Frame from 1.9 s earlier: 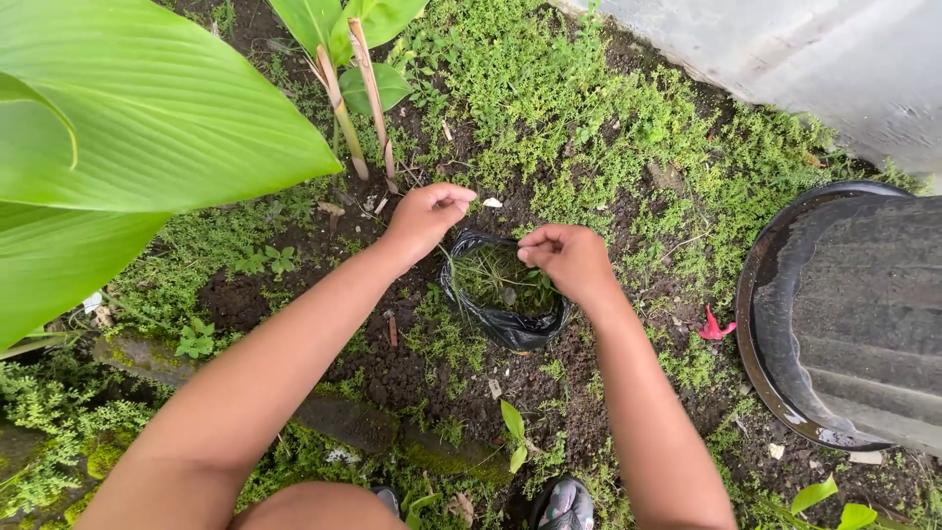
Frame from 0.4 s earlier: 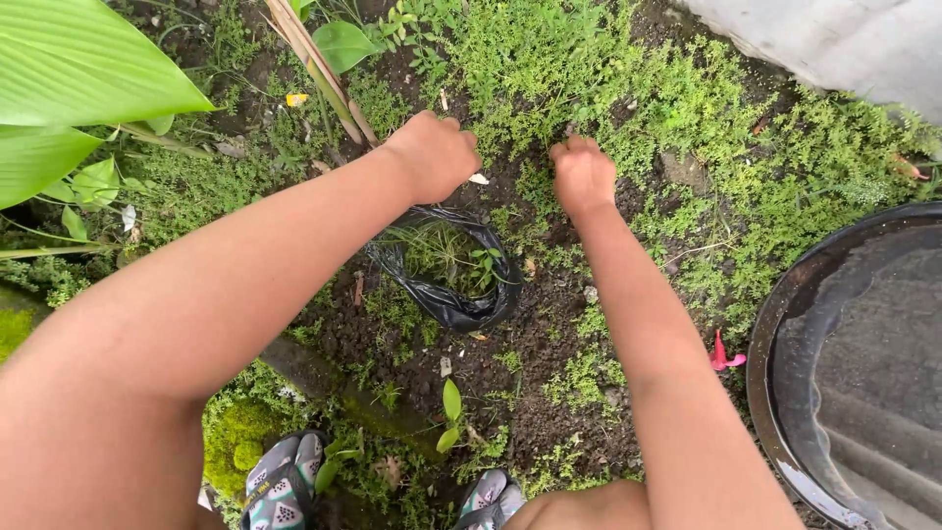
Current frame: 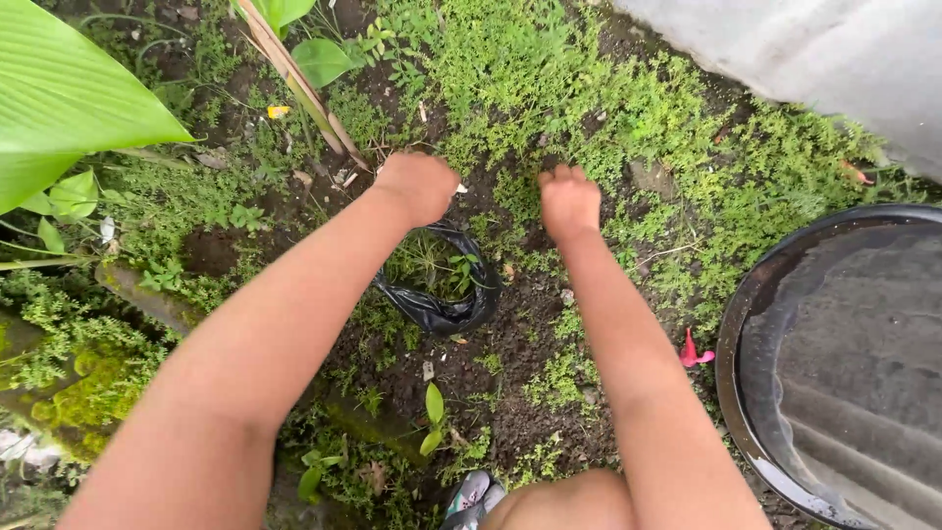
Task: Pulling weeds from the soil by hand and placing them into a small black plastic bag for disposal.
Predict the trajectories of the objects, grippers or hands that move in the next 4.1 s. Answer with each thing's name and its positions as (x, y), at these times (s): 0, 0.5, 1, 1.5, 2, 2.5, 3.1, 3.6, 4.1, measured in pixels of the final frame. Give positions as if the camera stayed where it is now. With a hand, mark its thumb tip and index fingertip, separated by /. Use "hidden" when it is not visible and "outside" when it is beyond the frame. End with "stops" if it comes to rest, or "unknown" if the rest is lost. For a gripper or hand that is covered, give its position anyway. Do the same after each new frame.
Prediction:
small tuft of weeds: hidden hidden hidden (533, 186) (543, 192) (546, 184) (542, 184) (536, 190) (570, 190)
left hand: (441, 199)/(433, 199) (444, 196)/(458, 193) (445, 220)/(460, 213) (437, 213)/(455, 205) (472, 203)/(486, 197) (489, 195)/(502, 190) (492, 206)/(502, 201) (481, 201)/(494, 196) (494, 202)/(505, 198)
right hand: (554, 196)/(551, 192) (587, 207)/(580, 208) (569, 209)/(564, 204) (524, 200)/(525, 181) (545, 208)/(541, 198) (548, 196)/(546, 196) (542, 190)/(540, 182) (535, 187)/(529, 188) (581, 185)/(575, 181)

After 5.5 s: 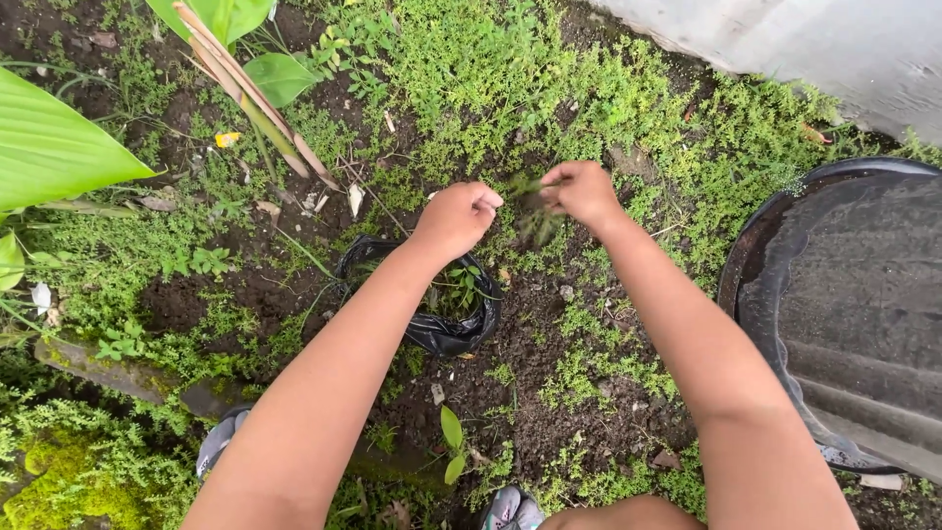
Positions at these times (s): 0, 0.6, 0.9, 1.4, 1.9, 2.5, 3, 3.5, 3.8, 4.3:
small tuft of weeds: (536, 205) (551, 204) (550, 197) (511, 197) (482, 208) (434, 248) (424, 282) (438, 286) hidden hidden
left hand: (490, 213)/(501, 207) (490, 214)/(501, 210) (489, 212)/(501, 206) (466, 209)/(479, 200) (437, 259)/(452, 219) (415, 221)/(431, 211) (405, 223)/(430, 210) (441, 206)/(460, 200) (452, 204)/(472, 194) (482, 202)/(501, 192)
right hand: (544, 193)/(542, 186) (550, 198)/(548, 187) (550, 186)/(548, 176) (511, 189)/(510, 177) (482, 206)/(474, 196) (438, 241)/(431, 235) (433, 272)/(419, 259) (462, 251)/(456, 240) (518, 219)/(512, 212) (546, 212)/(538, 206)

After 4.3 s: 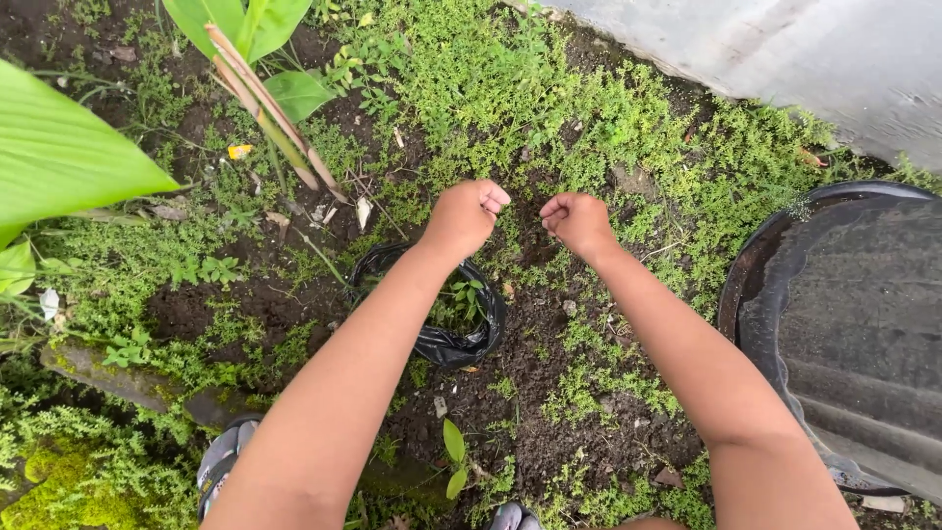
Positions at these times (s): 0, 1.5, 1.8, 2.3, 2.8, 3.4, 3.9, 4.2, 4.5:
bunch of wispy weeds: hidden (582, 145) (584, 138) (572, 167) (536, 140) (520, 160) (497, 154) (510, 141) (477, 161)
left hand: (488, 214)/(507, 204) (522, 222)/(534, 215) (529, 227)/(540, 220) (531, 224)/(542, 218) (508, 215)/(519, 211) (503, 219)/(516, 216) (488, 215)/(499, 211) (490, 225)/(500, 220) (493, 229)/(500, 223)
right hand: (550, 225)/(542, 219) (592, 146)/(597, 143) (579, 147)/(585, 140) (571, 181)/(575, 173) (541, 144)/(535, 143) (521, 170)/(517, 169) (506, 160)/(494, 157) (507, 132)/(503, 127) (475, 161)/(467, 159)

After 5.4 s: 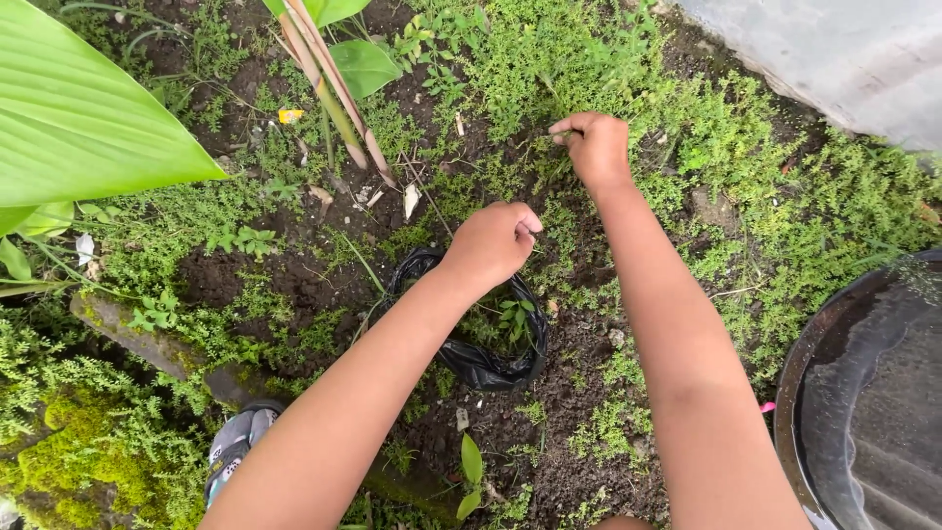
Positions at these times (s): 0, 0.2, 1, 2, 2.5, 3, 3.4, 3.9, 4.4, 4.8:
bunch of wispy weeds: (558, 144) (580, 138) (639, 258) (565, 144) (578, 137) (580, 154) (651, 170) (667, 209) (679, 249) (656, 262)
left hand: (527, 238)/(536, 233) (536, 242)/(544, 237) (598, 273)/(603, 266) (567, 266)/(572, 256) (569, 267)/(575, 256) (566, 273)/(571, 264) (599, 285)/(605, 278) (622, 279)/(623, 266) (640, 300)/(638, 275) (635, 312)/(636, 297)
right hand: (571, 139)/(549, 134) (603, 134)/(578, 124) (658, 264)/(652, 252) (563, 164)/(569, 135) (571, 163)/(584, 161) (590, 158)/(590, 159) (665, 166)/(662, 163) (702, 229)/(695, 225) (694, 254)/(692, 249) (658, 292)/(653, 286)

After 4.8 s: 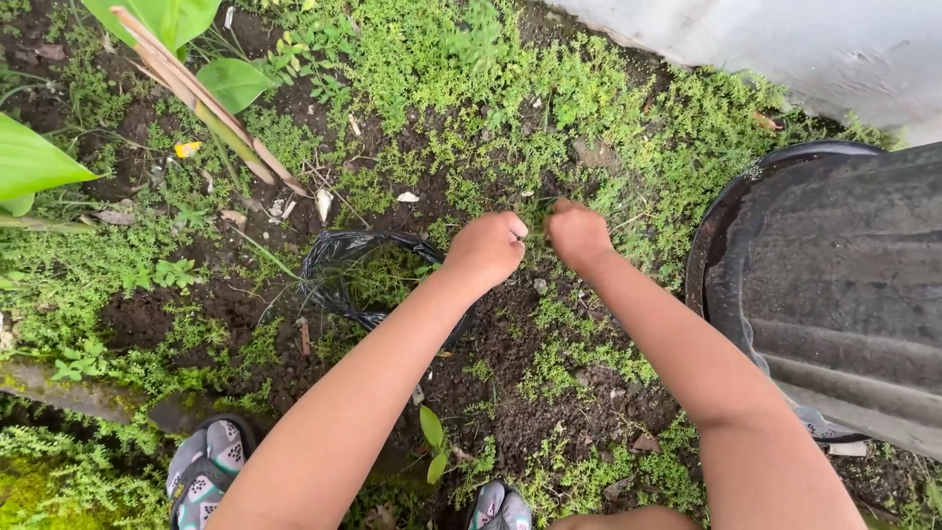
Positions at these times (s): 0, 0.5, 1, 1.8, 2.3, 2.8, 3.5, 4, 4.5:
small black plastic bag: (386, 284) (386, 284) (386, 284) (386, 284) (386, 284) (386, 284) (386, 284) (398, 296) (391, 307)
bunch of wispy weeds: (551, 211) (566, 169) (573, 230) (565, 215) (545, 217) (502, 200) (454, 159) (400, 241) (389, 281)
left hand: (522, 249)/(525, 239) (517, 253)/(520, 243) (519, 265)/(522, 255) (515, 265)/(521, 254) (491, 253)/(496, 242) (437, 229)/(454, 216) (427, 223)/(438, 221) (374, 236)/(379, 221) (363, 249)/(383, 238)
right hand: (558, 237)/(553, 233) (592, 188)/(587, 185) (571, 267)/(584, 247) (567, 220)/(572, 214) (545, 218)/(551, 210) (493, 190)/(496, 183) (453, 134)/(458, 138) (406, 233)/(406, 238) (401, 298)/(391, 296)

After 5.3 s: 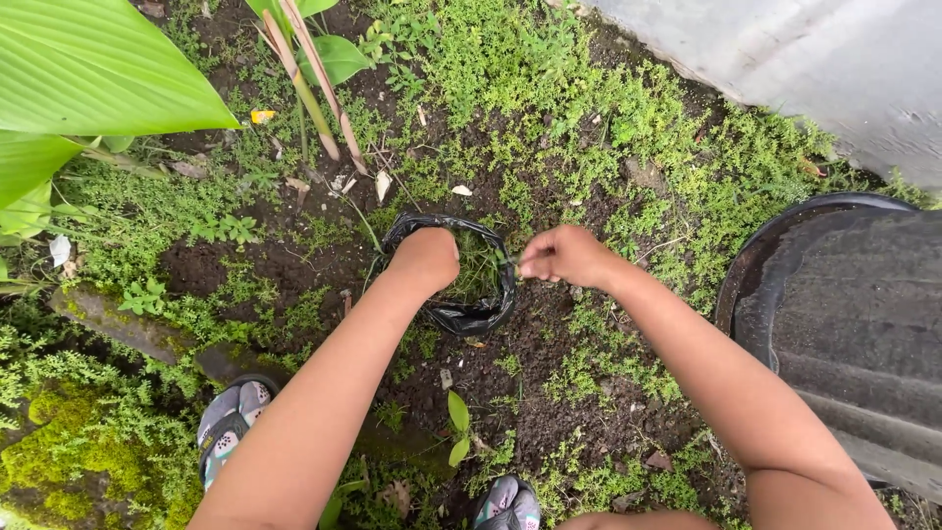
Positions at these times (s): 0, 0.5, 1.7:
left hand: (448, 264)/(441, 275) (442, 305)/(445, 256) (444, 276)/(458, 253)
right hand: (523, 274)/(523, 270) (458, 233)/(452, 225) (496, 303)/(484, 309)

